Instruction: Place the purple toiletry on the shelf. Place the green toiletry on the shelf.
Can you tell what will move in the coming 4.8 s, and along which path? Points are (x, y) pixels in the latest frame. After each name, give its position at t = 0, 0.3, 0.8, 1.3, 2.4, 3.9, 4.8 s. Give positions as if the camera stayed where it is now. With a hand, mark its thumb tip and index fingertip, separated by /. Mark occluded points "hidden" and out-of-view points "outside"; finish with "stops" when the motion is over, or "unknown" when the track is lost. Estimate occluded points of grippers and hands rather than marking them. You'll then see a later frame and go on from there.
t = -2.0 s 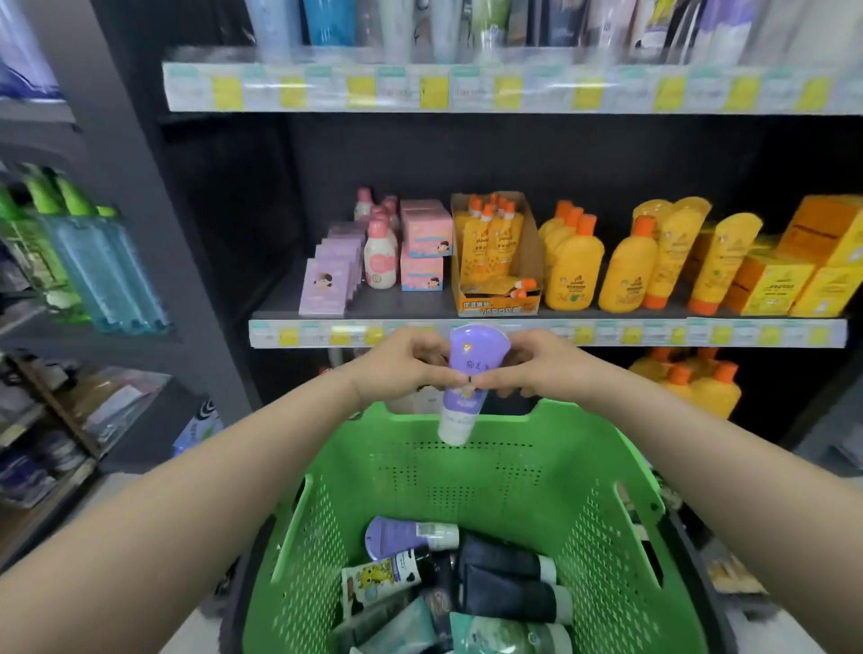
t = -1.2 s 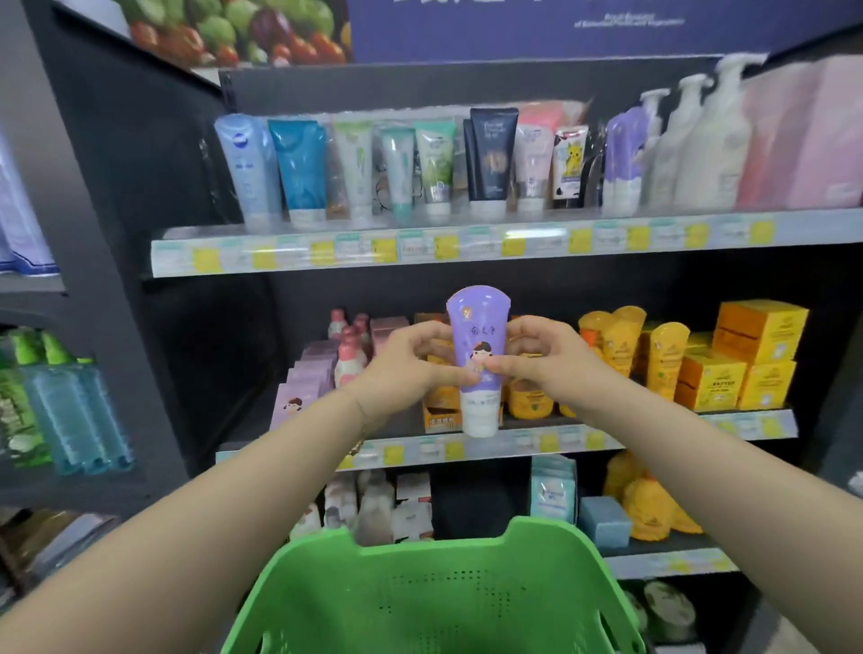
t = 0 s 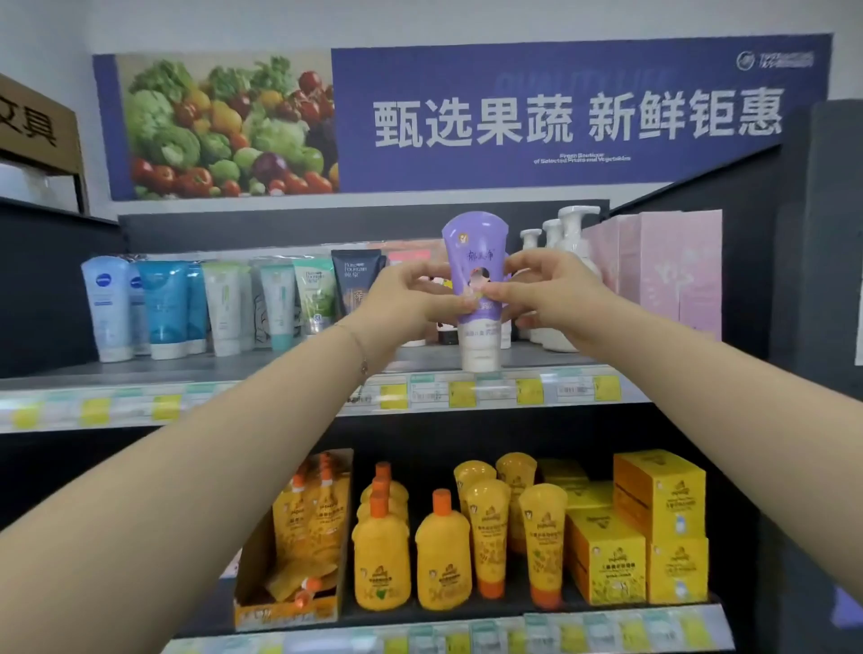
purple tube with white cap: (477, 289) (499, 270) (502, 284) (503, 297) (502, 305) stops
left hand: (477, 308)/(467, 280) (500, 279)/(487, 257) (503, 298)/(490, 277) (507, 309)/(490, 294) (340, 378)/(338, 368) outside outside
right hand: (479, 289)/(489, 278) (500, 262)/(511, 256) (518, 292)/(518, 268) (517, 315)/(512, 300) (370, 375)/(375, 368) outside outside

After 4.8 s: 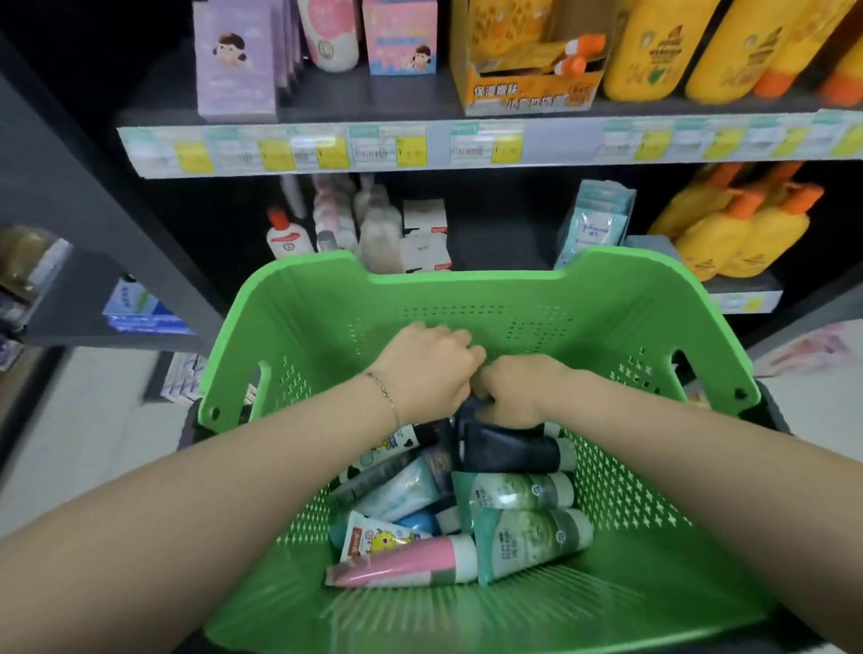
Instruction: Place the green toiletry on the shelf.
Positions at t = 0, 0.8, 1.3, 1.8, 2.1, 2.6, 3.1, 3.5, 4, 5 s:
green tube with white cap: (530, 539) (532, 538) (537, 502) (501, 459) (475, 416) (443, 333) (418, 163) (434, 10) outside hidden
left hand: (468, 370)/(463, 365) (433, 428)/(438, 411) (436, 422)/(439, 396) (447, 434)/(445, 389) (444, 414)/(437, 382) (435, 347)/(439, 308) (424, 208)/(422, 157) (440, 74)/(432, 26) outside unknown
right hand: (479, 408)/(491, 401) (507, 517)/(500, 499) (536, 470)/(555, 448) (506, 422)/(523, 410) (489, 378)/(509, 361) (461, 258)/(492, 260) (441, 89)/(465, 85) (441, 117)/(450, 32) outside unknown

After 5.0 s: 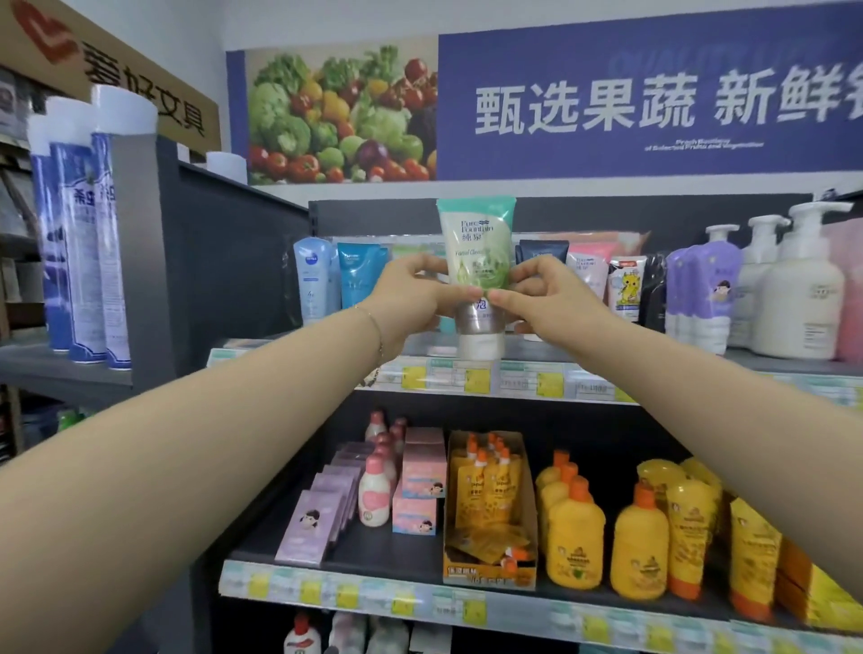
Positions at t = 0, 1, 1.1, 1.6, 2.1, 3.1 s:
green tube with white cap: (477, 276) (489, 281) (488, 282) (488, 288) (488, 287) (486, 305)
left hand: (481, 296)/(460, 274) (485, 304)/(483, 288) (478, 305)/(484, 289) (480, 305)/(487, 299) (465, 297)/(459, 287) (423, 493)/(429, 479)
right hand: (486, 290)/(504, 278) (504, 295)/(498, 292) (507, 296)/(497, 294) (497, 303)/(488, 299) (501, 287)/(496, 291) (445, 510)/(459, 502)

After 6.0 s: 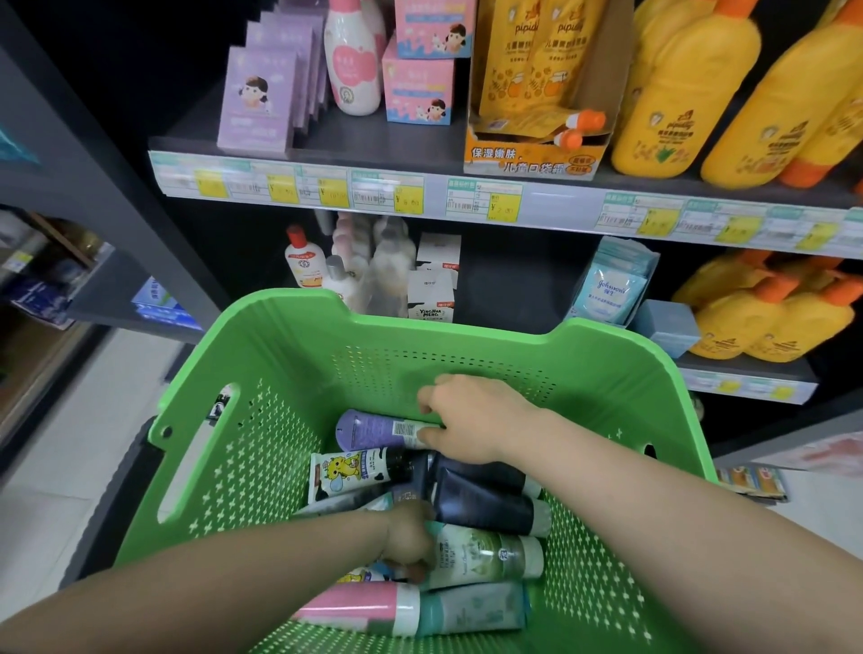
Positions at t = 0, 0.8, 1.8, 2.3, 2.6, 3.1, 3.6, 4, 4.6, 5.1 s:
green tube with white cap: (480, 557) (475, 537) (413, 375) (458, 155) outside outside hidden hidden outside outside
left hand: (424, 564)/(427, 515) (460, 508)/(453, 498) (423, 349)/(425, 310) (441, 226)/(428, 129) (471, 44)/outside outside unknown
right hand: (417, 424)/(423, 402) (451, 428)/(444, 417) (410, 413)/(398, 346) (450, 189)/(433, 101) outside unknown

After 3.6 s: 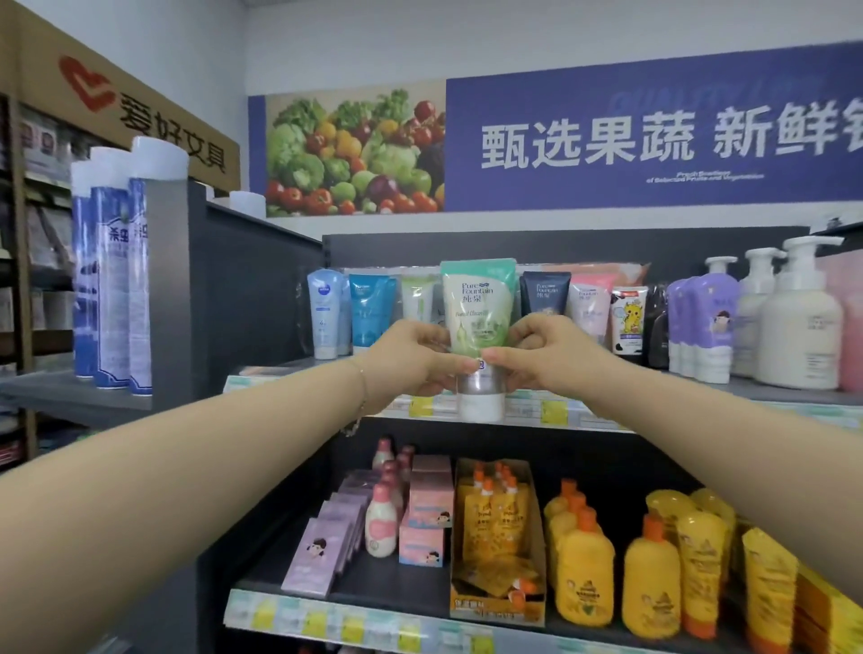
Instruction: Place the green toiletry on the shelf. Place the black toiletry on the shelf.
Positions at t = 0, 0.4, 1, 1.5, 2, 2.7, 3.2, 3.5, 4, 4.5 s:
green tube with white cap: (479, 338) (488, 293) (499, 318) stops
left hand: (479, 366)/(474, 354) (499, 320)/(470, 304) (503, 336)/(482, 318) (500, 335)/(484, 331) (489, 333)/(473, 313) (447, 487)/(444, 471) outside outside outside outside
right hand: (477, 352)/(499, 342) (500, 311)/(511, 300) (523, 336)/(516, 338) (509, 348)/(510, 340) (501, 333)/(507, 341) (466, 511)/(481, 518) outside outside outside outside

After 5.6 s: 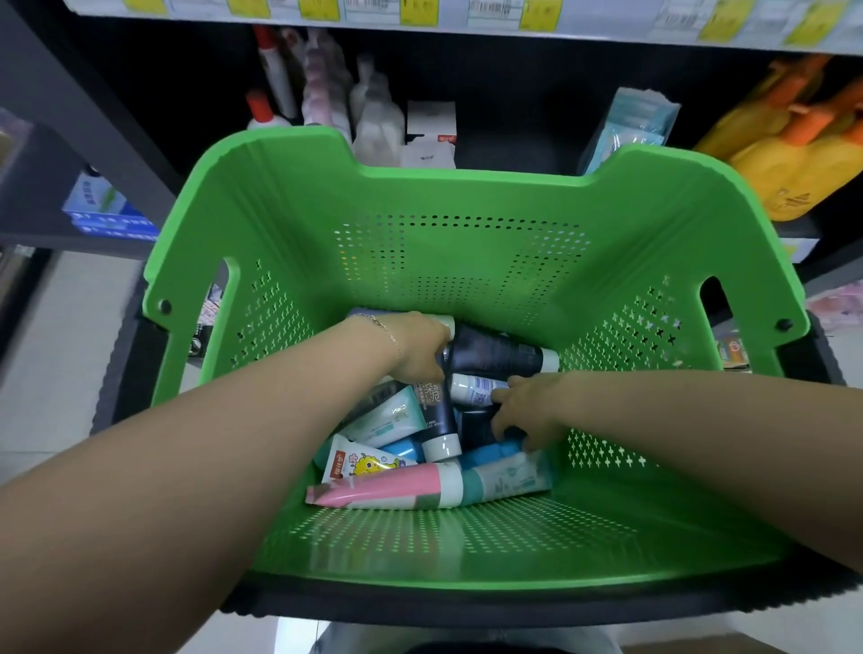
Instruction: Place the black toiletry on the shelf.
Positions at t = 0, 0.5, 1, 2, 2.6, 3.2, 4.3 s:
black tube with white cap: (483, 426) (527, 400) (472, 330) (514, 74) hidden hidden hidden
left hand: (446, 369)/(438, 347) (440, 357)/(430, 338) (477, 352)/(452, 326) (511, 146)/(517, 86) outside unknown
right hand: (525, 447)/(502, 439) (506, 383)/(494, 394) (474, 315)/(450, 320) (541, 143)/(523, 98) outside unknown

